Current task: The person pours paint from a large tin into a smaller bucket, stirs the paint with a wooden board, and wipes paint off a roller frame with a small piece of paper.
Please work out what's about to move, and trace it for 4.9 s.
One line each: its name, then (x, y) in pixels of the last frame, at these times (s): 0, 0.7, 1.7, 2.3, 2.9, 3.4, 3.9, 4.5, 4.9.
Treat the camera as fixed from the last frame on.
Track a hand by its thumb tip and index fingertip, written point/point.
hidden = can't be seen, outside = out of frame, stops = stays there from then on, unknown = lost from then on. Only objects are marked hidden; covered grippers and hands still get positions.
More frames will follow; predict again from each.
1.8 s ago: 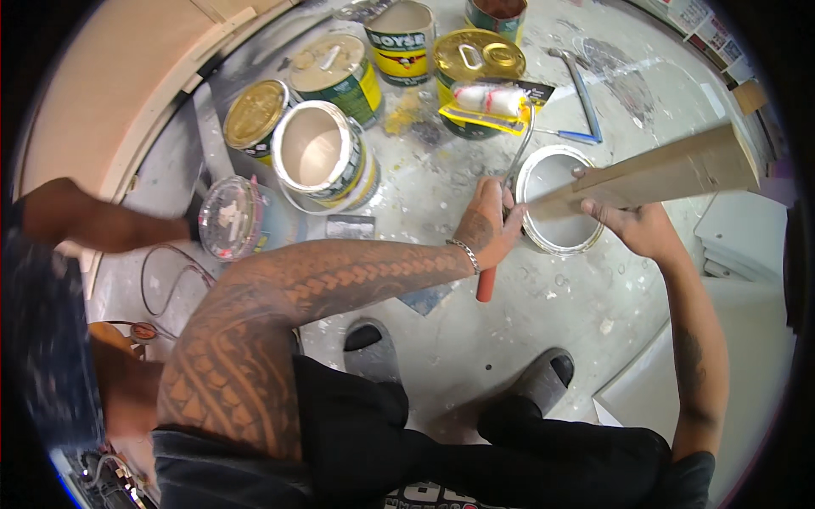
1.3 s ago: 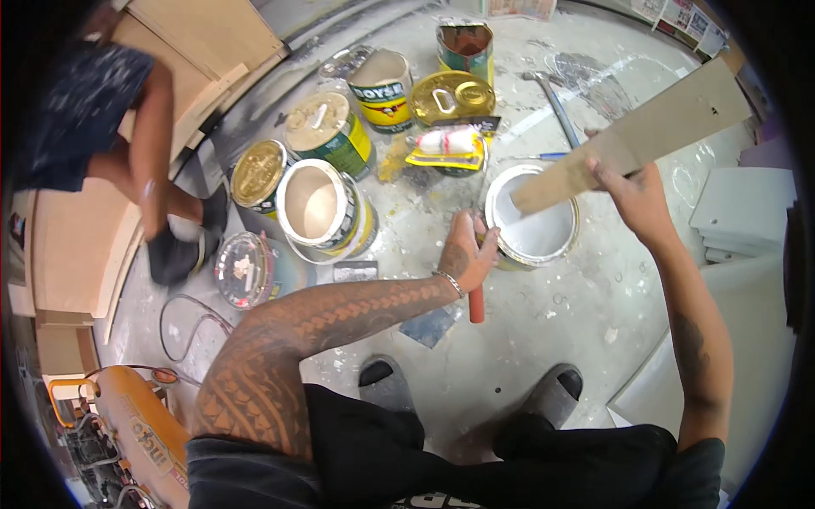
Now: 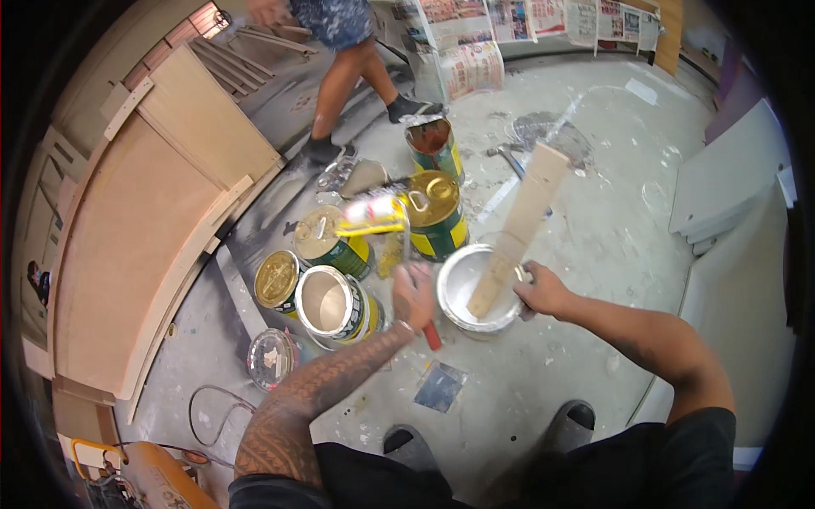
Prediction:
wooden stirring board: (520, 229) (418, 221) stops
open tin of white paint: (481, 291) (415, 284) stops
metal roller frame with red and yellow handle: (414, 282) (366, 241) (549, 309) (554, 306) (554, 321) (550, 333) (536, 310) (554, 270) (563, 278)
white roller sleeve with red stripe: (374, 210) (321, 140) (532, 247) (528, 247) (520, 262) (497, 358) (507, 338) (529, 322) (525, 317)
yellow and clear roller wrapper: (372, 221) (326, 158) (537, 250) (532, 249) (522, 263) (500, 357) (498, 337) (518, 323) (516, 315)
black Hi-Tech packaging card: (379, 192) hidden (549, 222) (540, 221) (524, 236) (474, 347) (478, 343) (503, 333) (501, 332)
left hand: (425, 263)/(419, 269) (370, 228)/(376, 244) (442, 400)/(447, 360) (445, 388)/(448, 351) (492, 263)/(483, 227) (506, 326)/(505, 320) (504, 299)/(499, 299) (502, 284)/(518, 289) (513, 298)/(514, 295)
right hand: (518, 284)/(523, 274) (483, 333)/(483, 314) (533, 328)/(532, 327) (541, 325)/(540, 322) (544, 347)/(538, 342) (560, 332)/(549, 328) (525, 318)/(519, 308) (545, 282)/(527, 280) (540, 284)/(523, 277)

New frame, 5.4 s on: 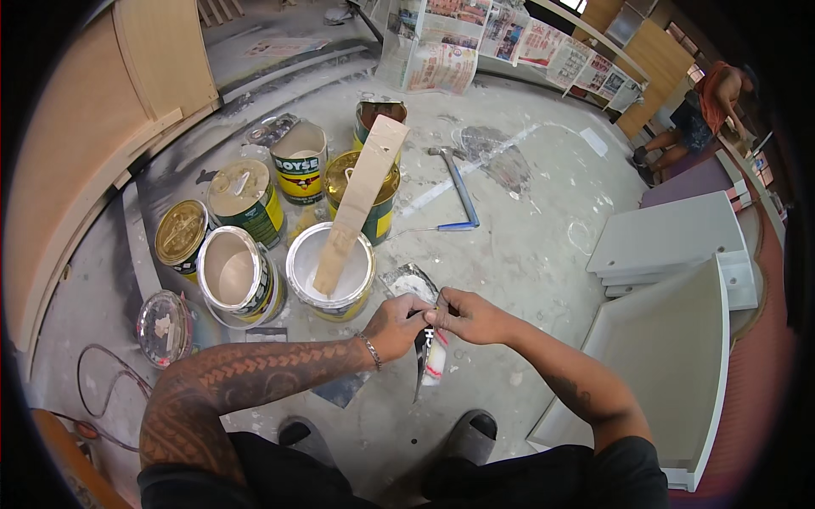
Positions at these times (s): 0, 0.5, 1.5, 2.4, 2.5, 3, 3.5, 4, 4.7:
metal roller frame with red and yellow handle: (456, 318) (496, 325) (485, 345) (502, 386) (504, 377) hidden hidden hidden (492, 384)
yellow and clear roller wrapper: (428, 350) (431, 311) (419, 339) (411, 354) (413, 349) (416, 358) (409, 344) (411, 339) (424, 338)
black Hi-Tech packaging card: (424, 350) (424, 320) (419, 337) (413, 361) (415, 357) (416, 365) (407, 348) (408, 337) (421, 335)
left hand: (434, 311)/(425, 309) (403, 289)/(405, 292) (427, 330)/(422, 309) (434, 334)/(428, 321) (436, 327)/(433, 316) (429, 339)/(434, 332) (403, 330)/(409, 326) (422, 341)/(422, 332) (428, 334)/(421, 319)
right hand: (428, 316)/(445, 316) (480, 291)/(476, 288) (443, 312)/(452, 315) (438, 327)/(438, 327) (440, 319)/(440, 318) (432, 338)/(432, 334) (428, 329)/(431, 323) (428, 348)/(433, 348) (441, 333)/(443, 336)

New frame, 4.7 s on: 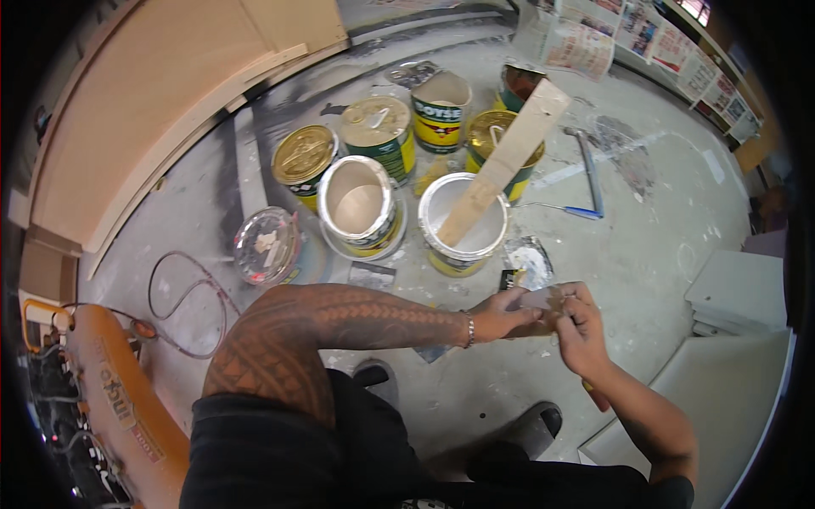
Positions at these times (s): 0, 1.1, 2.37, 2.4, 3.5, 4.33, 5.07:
metal roller frame with red and yellow handle: (586, 379) hidden (579, 345) (578, 345) hidden hidden (650, 380)
white roller sleeve with red stripe: hidden hidden (541, 315) (543, 314) (507, 297) hidden hidden
yellow and clear roller wrapper: (535, 314) (531, 310) (530, 318) (532, 318) (502, 313) (556, 373) (627, 373)
black Hi-Tech packaging card: (532, 310) (527, 305) (554, 301) (555, 302) (515, 307) (512, 286) (512, 286)
left hand: (538, 311)/(533, 295) (529, 305)/(528, 292) (520, 286)/(523, 270) (526, 292)/(531, 276) (523, 312)/(523, 289) (564, 403)/(578, 345) (588, 426)/(606, 362)
right hand: (556, 314)/(556, 317) (551, 316)/(565, 322) (579, 265)/(570, 286) (577, 266)/(568, 287) (551, 279)/(548, 297) (587, 364)/(598, 371) (666, 404)/(659, 377)

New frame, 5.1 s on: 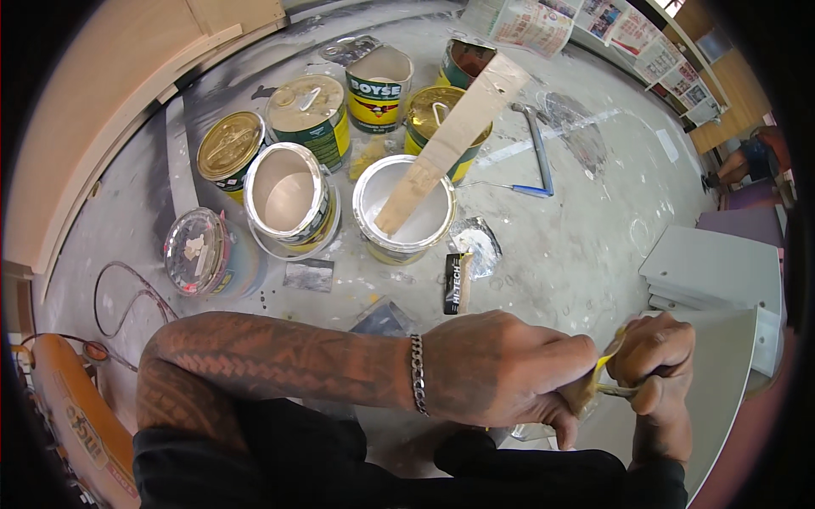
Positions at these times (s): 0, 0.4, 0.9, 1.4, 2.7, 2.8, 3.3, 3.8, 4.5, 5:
metal roller frame with red and yellow handle: (624, 391) (696, 367) (610, 324) (616, 319) (587, 339) (583, 340) (613, 329) (586, 345) (578, 341) (571, 338)
white roller sleeve with red stripe: hidden hidden (470, 306) (495, 286) (486, 300) (486, 302) (485, 303) (469, 309) (476, 325) (535, 276)
yellow and clear roller wrapper: (596, 375) (526, 299) (502, 252) (495, 236) stops
left hand: (559, 438)/(576, 374) (530, 385)/(532, 345) (486, 319)/(491, 290) (492, 292)/(516, 260) (488, 301)/(511, 263) (489, 302)/(513, 266) (471, 298)/(510, 271) (464, 314)/(490, 284) (454, 317)/(519, 292) (534, 306)/(561, 229)
right hand: (644, 421)/(632, 382) (775, 355)/(769, 321) (599, 262)/(586, 262) (594, 314)/(595, 302) (559, 341)/(576, 323) (557, 343)/(576, 326) (542, 346)/(563, 331) (510, 336)/(520, 319) (496, 341)/(498, 338) (600, 301)/(582, 329)

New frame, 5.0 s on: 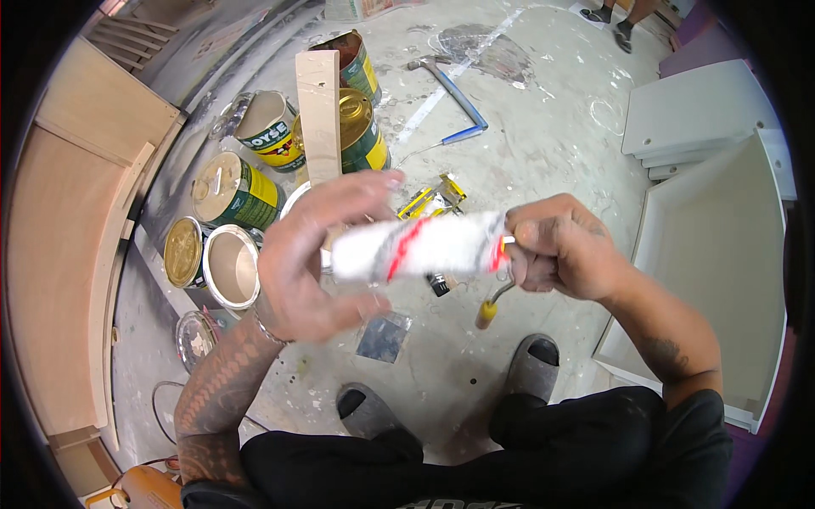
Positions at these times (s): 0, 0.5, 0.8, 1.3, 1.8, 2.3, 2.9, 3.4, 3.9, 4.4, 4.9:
metal roller frame with red and yellow handle: (499, 293) (480, 301) (464, 309) (471, 350) (489, 304) (503, 238) (435, 294) (479, 232) (446, 264) (442, 285) (494, 211)
white roller sleeve with red stripe: (418, 248) (452, 353) (467, 353) (464, 409) (421, 272) (436, 218) (343, 274) (386, 135) (349, 197) (348, 222) (428, 84)
left hand: (402, 291)/(389, 195) (439, 383)/(443, 363) (468, 386)/(484, 369) (474, 414)/(464, 401) (402, 266)/(423, 254) (435, 308)/(447, 284) (260, 158)/(309, 121) (431, 311)/(439, 255) (397, 214)/(361, 184) (371, 197)/(356, 212) (477, 356)/(493, 302)
right hand: (515, 234)/(515, 274) (512, 322)/(507, 344) (502, 352)/(456, 295) (502, 490)/(482, 409) (488, 320)/(440, 260) (493, 255)/(492, 254) (463, 307)/(447, 287) (469, 257)/(452, 245) (459, 290)/(442, 277) (451, 308)/(434, 292) (473, 260)/(472, 254)

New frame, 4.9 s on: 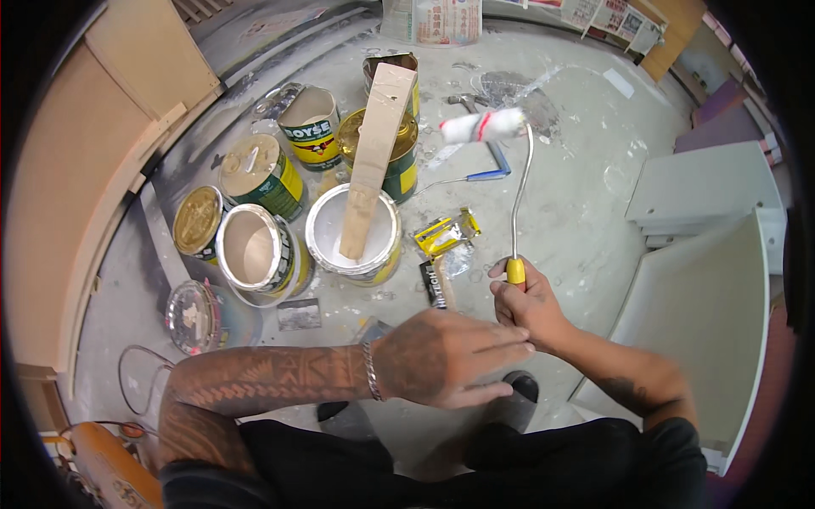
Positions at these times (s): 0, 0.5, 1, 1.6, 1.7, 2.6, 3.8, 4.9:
metal roller frame with red and yellow handle: (514, 248) (480, 279) (458, 304) (484, 278) (485, 278) (458, 299) (475, 298) (603, 185)
white roller sleeve with red stripe: (483, 126) (417, 160) (382, 186) (413, 152) (416, 150) (388, 223) (374, 180) hidden
left hand: (487, 368)/(511, 322) (462, 233)/(432, 158) (365, 134)/(339, 101) (396, 187)/(408, 162) (393, 181)/(404, 159) (414, 219)/(417, 199) (382, 169)/(349, 125) (441, 373)/(451, 345)
right hand: (489, 288)/(488, 282) (469, 320)/(468, 311) (470, 337)/(465, 327) (484, 324)/(470, 315) (485, 324)/(473, 315) (482, 336)/(469, 328) (480, 323)/(480, 300) (571, 194)/(568, 191)

